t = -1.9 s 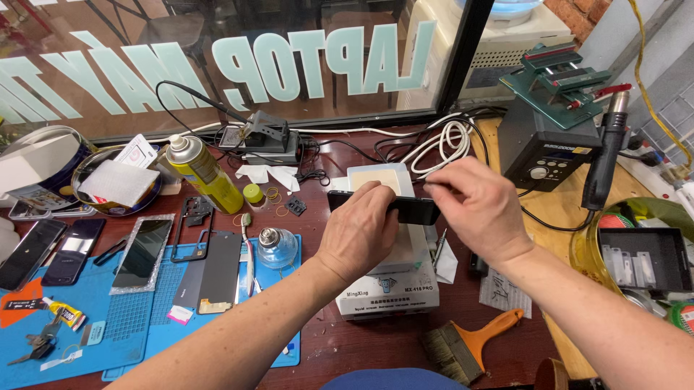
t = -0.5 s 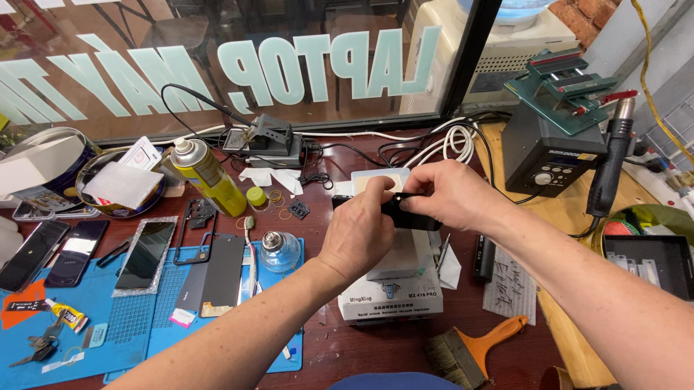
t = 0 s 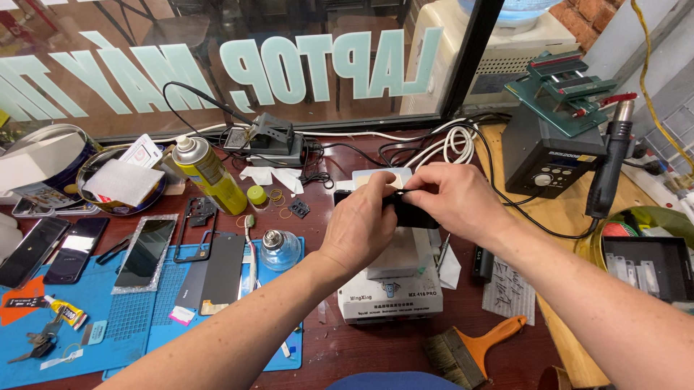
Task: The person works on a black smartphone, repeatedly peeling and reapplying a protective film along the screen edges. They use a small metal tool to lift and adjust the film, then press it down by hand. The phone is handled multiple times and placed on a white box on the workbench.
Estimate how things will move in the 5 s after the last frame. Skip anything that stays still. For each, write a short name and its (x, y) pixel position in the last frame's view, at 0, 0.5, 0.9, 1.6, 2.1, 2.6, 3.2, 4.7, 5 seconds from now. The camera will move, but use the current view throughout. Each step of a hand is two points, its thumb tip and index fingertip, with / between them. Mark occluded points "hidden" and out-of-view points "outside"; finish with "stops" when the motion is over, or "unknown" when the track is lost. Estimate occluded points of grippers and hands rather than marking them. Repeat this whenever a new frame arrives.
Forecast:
black smartphone: (395, 210) (400, 207) (374, 237) (384, 230) (374, 233) (374, 233) (381, 226) (392, 216) (392, 215)
small razor blade: (400, 192) (463, 168) (433, 186) (413, 176) (288, 190) (279, 221) (404, 157) (429, 203) (427, 200)
left hand: (390, 207)/(389, 180) (405, 203)/(403, 194) (373, 212)/(369, 223) (381, 214)/(373, 206) (313, 234)/(307, 227) (337, 254)/(341, 256) (380, 239)/(359, 205) (406, 245)/(377, 210) (407, 244)/(379, 208)
right hand: (410, 196)/(411, 188) (466, 175)/(470, 171) (434, 194)/(433, 190) (416, 182)/(419, 180) (298, 195)/(300, 186) (287, 225)/(287, 218) (406, 163)/(408, 166) (432, 209)/(437, 214) (429, 207)/(434, 212)

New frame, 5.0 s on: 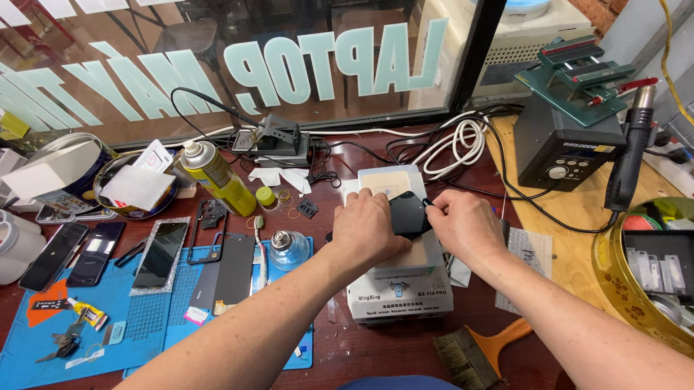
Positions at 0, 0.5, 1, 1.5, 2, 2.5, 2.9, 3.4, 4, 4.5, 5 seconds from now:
small razor blade: (427, 203) (427, 198) (423, 198) (416, 192) (417, 191) (420, 191) (423, 191) (432, 179) (407, 197) (402, 200) (401, 199)
left hand: (407, 248)/(378, 212) (407, 249)/(377, 209) (407, 248)/(376, 208) (408, 250)/(379, 210) (406, 249)/(378, 210) (407, 250)/(377, 210) (403, 247)/(380, 206) (388, 218)/(394, 203) (379, 222)/(386, 197) (380, 224)/(384, 204) (382, 222)/(385, 204)
right hand: (429, 210)/(435, 215) (430, 204)/(435, 206) (429, 204)/(433, 207) (419, 198)/(425, 204) (421, 198)/(427, 200) (417, 198)/(422, 205) (423, 200)/(425, 207) (443, 177)/(443, 168) (419, 200)/(415, 191) (416, 203)/(412, 195) (412, 199)/(412, 193)

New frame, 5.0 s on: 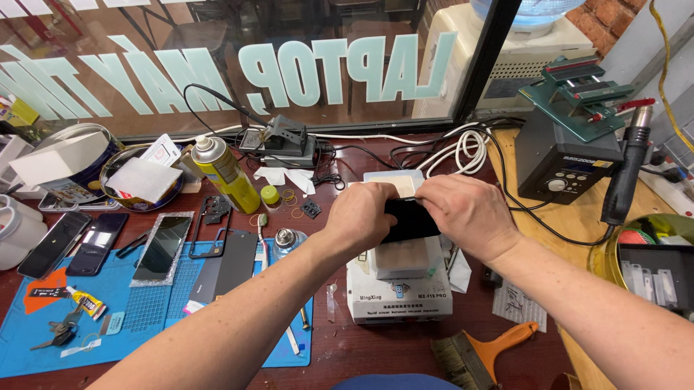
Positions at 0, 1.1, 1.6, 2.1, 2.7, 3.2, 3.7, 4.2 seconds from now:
small razor blade: (411, 199) (415, 189) (404, 196) (400, 198) (396, 195) (394, 199) (389, 195) (378, 200)
left hand: (390, 222)/(393, 205) (368, 226)/(370, 203) (367, 219)/(360, 204) (373, 209)/(368, 205) stops
right hand: (422, 200)/(422, 194) (423, 190)/(423, 185) (410, 200)/(413, 195) (410, 201)/(413, 198) (403, 199)/(407, 192) (405, 203)/(406, 200) (398, 197)/(400, 192) (390, 203)/(391, 199)

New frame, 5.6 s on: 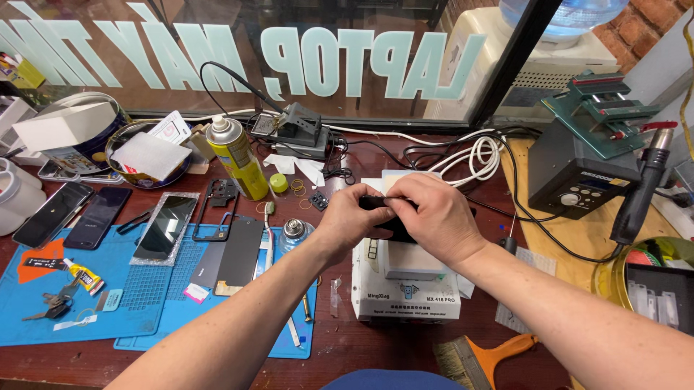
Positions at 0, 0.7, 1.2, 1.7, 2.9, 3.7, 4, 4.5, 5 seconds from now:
small razor blade: (383, 198) (378, 198) (378, 197) (374, 195) (436, 184) (446, 191) (436, 203) stops
left hand: (393, 210)/(387, 206) (390, 213)/(389, 205) (390, 211)/(388, 206) (392, 211)/(391, 205) (379, 196)/(383, 190) (368, 211)/(374, 213) (371, 213)/(375, 213) (370, 215)/(373, 219) (373, 217)/(376, 221)
right hand: (393, 202)/(396, 199) (388, 203)/(389, 200) (387, 203)/(391, 201) (382, 199)/(389, 194) (440, 192)/(441, 188) (448, 197)/(450, 190) (443, 213)/(443, 203) (441, 216)/(437, 207) (437, 211)/(435, 203)

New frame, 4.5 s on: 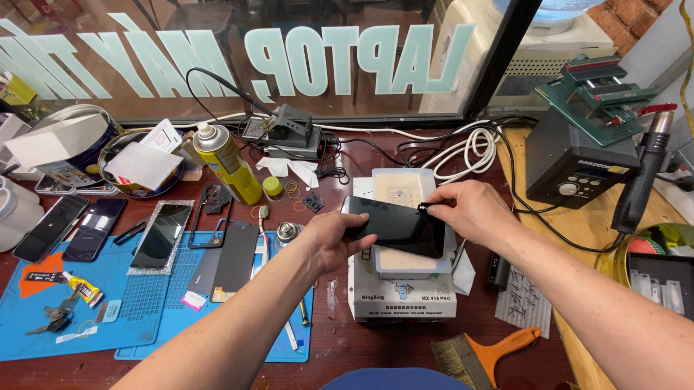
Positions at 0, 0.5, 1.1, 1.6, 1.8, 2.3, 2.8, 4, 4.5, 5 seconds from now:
black smartphone: (394, 226) (395, 226) (394, 227) (371, 221) (379, 215) (393, 216) (396, 220) (396, 210) (401, 211) (406, 196)
small razor blade: (425, 207) (425, 201) (409, 193) (418, 162) (411, 149) (413, 159) (402, 163) (416, 149) (421, 148) (431, 142)
left hand: (362, 214)/(366, 218) (366, 216)/(369, 220) (361, 222)/(363, 232) (343, 183)/(356, 189) (362, 174)/(373, 176) (387, 173)/(388, 178) (395, 177)/(401, 180) (403, 172)/(408, 174) (406, 170)/(416, 168) (411, 168)/(417, 167)
right hand: (434, 212)/(429, 203) (430, 208)/(428, 199) (414, 196)/(410, 185) (419, 169)/(419, 159) (418, 155)/(419, 147) (418, 162)/(418, 154) (413, 165)/(415, 160) (422, 155)/(424, 158) (428, 153)/(430, 153) (433, 150)/(429, 146)

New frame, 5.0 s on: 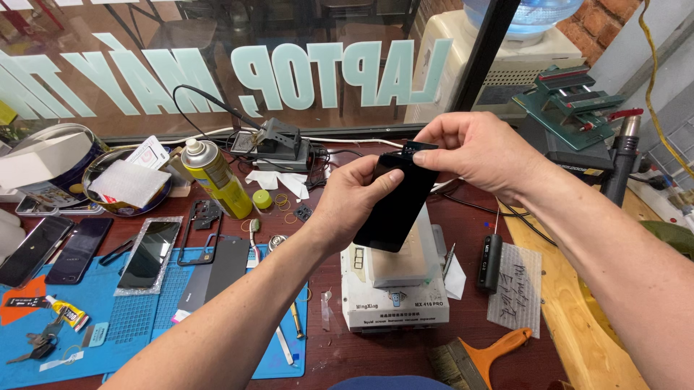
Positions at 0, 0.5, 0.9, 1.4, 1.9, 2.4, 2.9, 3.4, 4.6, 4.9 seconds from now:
black smartphone: (396, 203) (395, 194) (395, 192) (388, 236) (387, 241) stops
small razor blade: (416, 151) (414, 149) (410, 150) (413, 184) (412, 192) (417, 192) (417, 192) (417, 192) hidden hidden
clear plastic strip: (325, 311) (325, 311) (325, 311) (325, 311) (325, 311) (325, 311) (324, 303) (323, 295) (399, 204) (372, 218)
left hand: (398, 176)/(404, 175) (396, 173)/(404, 166) (397, 189)/(400, 170) (399, 215)/(381, 201) (355, 226)/(349, 223) (327, 314)/(327, 286) (330, 306)/(325, 295) (315, 293)/(314, 286) (372, 203)/(369, 205) (348, 220)/(348, 227)
right hand: (419, 158)/(415, 154) (418, 156)/(417, 150) (416, 157)/(414, 153) (413, 192)/(415, 192) (416, 195)/(424, 183) (425, 192)/(432, 181) (432, 200)/(435, 190) (437, 192)/(438, 190) (387, 191)/(384, 191) (363, 204)/(357, 204)

